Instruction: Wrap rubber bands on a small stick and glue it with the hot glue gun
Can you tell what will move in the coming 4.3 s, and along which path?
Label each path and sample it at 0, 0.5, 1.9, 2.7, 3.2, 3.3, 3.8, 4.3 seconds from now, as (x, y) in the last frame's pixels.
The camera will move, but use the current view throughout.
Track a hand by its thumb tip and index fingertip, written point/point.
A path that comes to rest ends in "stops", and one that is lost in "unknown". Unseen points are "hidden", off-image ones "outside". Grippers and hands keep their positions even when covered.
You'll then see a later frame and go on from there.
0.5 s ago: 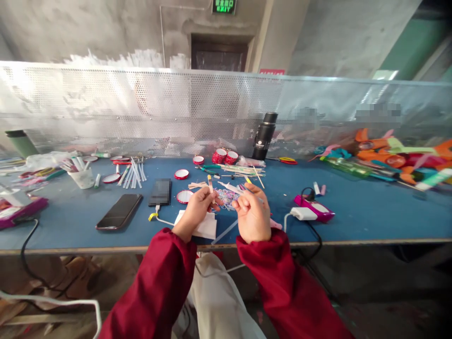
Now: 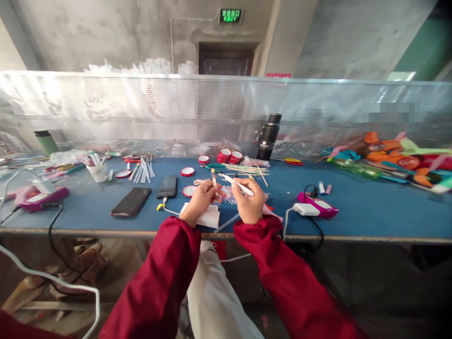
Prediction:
white marker pen: (239, 186) (229, 194) stops
right hand: (233, 183)/(234, 183) (224, 190)/(223, 190) stops

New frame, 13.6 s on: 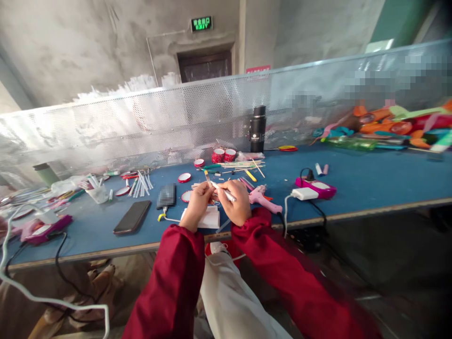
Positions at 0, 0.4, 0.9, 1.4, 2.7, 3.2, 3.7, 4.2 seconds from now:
white marker pen: (223, 192) (222, 192) (222, 192) (224, 191) (223, 192) (230, 187) (230, 177) (233, 175)
right hand: (220, 188)/(218, 189) (218, 189)/(217, 190) (219, 189)/(217, 190) (220, 188)/(219, 189) (218, 190)/(216, 191) (227, 184)/(224, 182) (229, 184)/(223, 177) (237, 181)/(234, 176)

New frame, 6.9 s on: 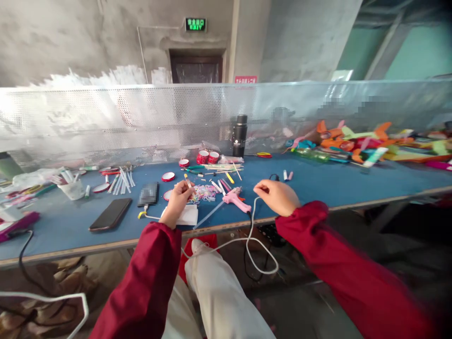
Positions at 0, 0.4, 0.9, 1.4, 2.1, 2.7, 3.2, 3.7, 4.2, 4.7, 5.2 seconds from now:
small stick with yellow tip: (189, 183) (187, 183) (188, 184) (201, 180) (201, 179) (201, 179) (203, 183) (204, 182) (202, 182) (197, 180) (196, 181)
pink hot glue gun: (234, 198) (234, 198) (264, 174) (230, 187) (219, 181) (215, 184) (221, 185) (221, 183) (219, 183) (219, 186) (213, 192)
left hand: (196, 187)/(193, 187) (195, 187)/(192, 185) (194, 183)/(195, 187) (207, 178)/(208, 180) (205, 181)/(202, 182) (206, 181)/(201, 183) (204, 180)/(203, 181) (202, 178)/(200, 181) (201, 178)/(200, 180) (194, 174)/(196, 172) (196, 176)/(198, 173)
right hand: (255, 188)/(255, 192) (236, 205)/(241, 203) (263, 181)/(265, 181) (232, 190)/(225, 191) (220, 184)/(215, 182) (216, 183)/(212, 185) (223, 182)/(219, 184) (223, 183)/(219, 183) (221, 184)/(215, 185) (226, 186)/(215, 187) (220, 193)/(211, 195)

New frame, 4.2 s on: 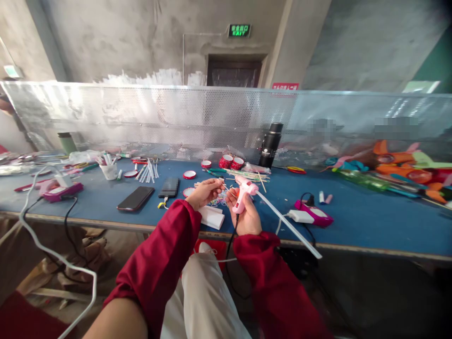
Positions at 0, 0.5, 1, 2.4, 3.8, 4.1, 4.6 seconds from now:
pink hot glue gun: (244, 189) (246, 192) (238, 196) (243, 195) (252, 195) stops
left hand: (224, 181)/(222, 183) (217, 175)/(218, 174) stops
right hand: (245, 191)/(238, 190) (251, 194)/(238, 192) (242, 200)/(231, 201) (249, 197)/(238, 200) (252, 207)/(249, 201) stops

